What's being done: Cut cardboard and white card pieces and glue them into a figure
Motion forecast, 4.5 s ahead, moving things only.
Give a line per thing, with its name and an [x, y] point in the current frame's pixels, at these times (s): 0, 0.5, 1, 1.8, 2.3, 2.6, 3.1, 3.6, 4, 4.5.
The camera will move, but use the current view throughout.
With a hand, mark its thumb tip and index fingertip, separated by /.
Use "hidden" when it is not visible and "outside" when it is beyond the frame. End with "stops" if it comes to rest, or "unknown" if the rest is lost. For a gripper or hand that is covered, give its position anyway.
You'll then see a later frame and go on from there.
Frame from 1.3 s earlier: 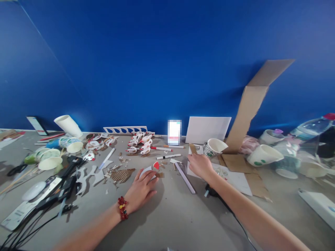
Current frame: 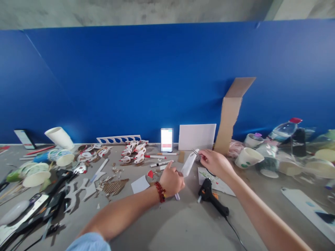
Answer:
white foam board with cutout: [189, 163] [171, 158] [150, 168] [149, 208] [160, 215] [165, 211] [163, 216] [167, 216] [168, 214] [170, 217]
patterned cut paper cup: [198, 154] [202, 155] [207, 156] [197, 148] [198, 153] stops
lavender craft knife: [176, 194] [176, 194] [176, 194] [176, 194] [176, 194] [176, 194] [176, 194] [176, 194] [176, 194] [179, 182]
small white card piece: [140, 185] [140, 185] [140, 185] [140, 185] [140, 185] [140, 185] [138, 174] stops
left hand: [184, 180]/[181, 179] [159, 170]/[158, 177] [137, 181]/[138, 188] [122, 230]/[130, 227] [138, 237]/[137, 240] [141, 207]/[146, 197] [137, 180]/[139, 169] [149, 189]/[152, 187] [166, 180]/[171, 174] [177, 176]/[178, 179]
right hand: [204, 158]/[198, 155] [197, 158]/[192, 156] [189, 160]/[188, 159] [197, 155]/[184, 150] [187, 203]/[169, 194] [183, 199]/[173, 197] [182, 207]/[173, 204] [187, 207]/[177, 204] [188, 206]/[178, 202] [190, 207]/[181, 202]

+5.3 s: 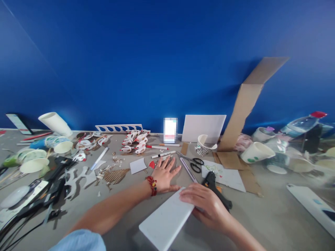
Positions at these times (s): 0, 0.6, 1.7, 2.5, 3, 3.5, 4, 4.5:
white foam board with cutout: [169, 218] [168, 220] [162, 224] [153, 223] [154, 225] [155, 223] [155, 232] [157, 233]
small white card piece: [138, 166] [138, 166] [138, 166] [138, 166] [138, 166] [145, 162] [155, 153] [155, 153]
small red card piece: [152, 165] [151, 167] [150, 171] [150, 151] [152, 153] [152, 153] hidden hidden
small brown cardboard scrap: [154, 176] [154, 176] [154, 176] [154, 176] [154, 176] [154, 176] [154, 176] [135, 181]
left hand: [181, 188]/[182, 166] [150, 173]/[155, 168] [147, 168]/[153, 167] [149, 153]/[150, 155] [141, 175]/[144, 164] [144, 167]/[147, 157] [175, 195]/[182, 181] [168, 196]/[169, 173]
right hand: [190, 206]/[180, 201] [192, 206]/[181, 201] [187, 208]/[175, 204] [176, 206]/[165, 202] [175, 212]/[165, 208] [177, 210]/[166, 206] [178, 217]/[167, 212] [177, 219]/[168, 217]

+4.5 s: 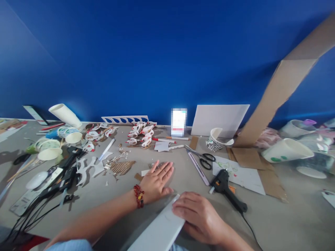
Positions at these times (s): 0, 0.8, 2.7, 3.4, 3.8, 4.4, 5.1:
white foam board with cutout: [161, 228] [162, 227] [158, 195] [167, 199] [167, 199] [167, 199] [173, 197]
lavender craft knife: [199, 169] [199, 169] [199, 169] [199, 169] [199, 170] [191, 173] [201, 196]
small brown cardboard scrap: [139, 176] [123, 182] stops
left hand: [174, 192]/[176, 168] [172, 186]/[172, 163] [157, 178]/[171, 192] [157, 180]/[155, 162] [160, 192]/[163, 169] [157, 192]/[162, 174] [161, 191]/[162, 170]
right hand: [183, 220]/[174, 216] [185, 217]/[177, 208] [169, 185]/[169, 175] [211, 162]/[209, 163] [194, 156]/[196, 158] [185, 162]/[182, 153] [178, 182]/[176, 181]

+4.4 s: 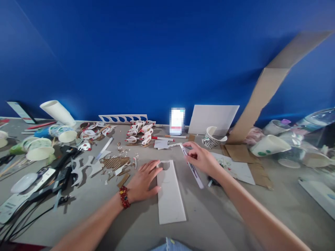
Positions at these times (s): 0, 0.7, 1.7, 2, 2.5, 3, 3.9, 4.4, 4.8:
lavender craft knife: [192, 167] [202, 187] [187, 193] [190, 193] [188, 192] [189, 194] [191, 197] [190, 193] [191, 193]
left hand: [159, 188]/[164, 170] [163, 186]/[163, 166] [161, 183]/[163, 169] stops
right hand: [186, 157]/[183, 149] [181, 175]/[178, 175] [169, 180]/[167, 178] [170, 181]/[168, 179] [169, 179]/[168, 178] [170, 181]/[168, 179] [173, 184]/[170, 183] [173, 180]/[170, 179] [174, 179]/[171, 178]

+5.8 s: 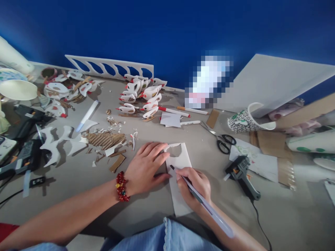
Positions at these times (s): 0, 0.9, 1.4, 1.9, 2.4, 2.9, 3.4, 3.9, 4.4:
lavender craft knife: [203, 201] [200, 201] [197, 203] [198, 205] [198, 204] [198, 205] [204, 192] stops
right hand: [180, 178]/[177, 178] [179, 177]/[176, 178] [178, 178]/[175, 179] [179, 178]/[176, 181] [178, 177]/[176, 181] [177, 178]/[176, 182] [181, 173]/[180, 171] [182, 176]/[180, 178] [180, 176]/[178, 179]

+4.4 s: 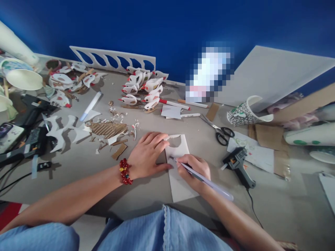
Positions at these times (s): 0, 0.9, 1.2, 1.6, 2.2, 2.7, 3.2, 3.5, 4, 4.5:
white foam board with cutout: [181, 168] [181, 168] [181, 168] [181, 168] [181, 168] [181, 168] [181, 169] [175, 171] stops
lavender craft knife: [203, 178] [203, 180] [204, 178] [205, 180] [206, 179] [206, 180] [213, 166] [206, 176] [203, 180] [204, 181]
right hand: [179, 163]/[178, 166] [180, 165]/[180, 171] [181, 165]/[180, 170] [182, 166]/[182, 173] [182, 168]/[185, 175] [183, 169]/[184, 174] [188, 159]/[187, 159] [181, 167]/[180, 166] [180, 169]/[177, 170] [179, 171]/[177, 172]

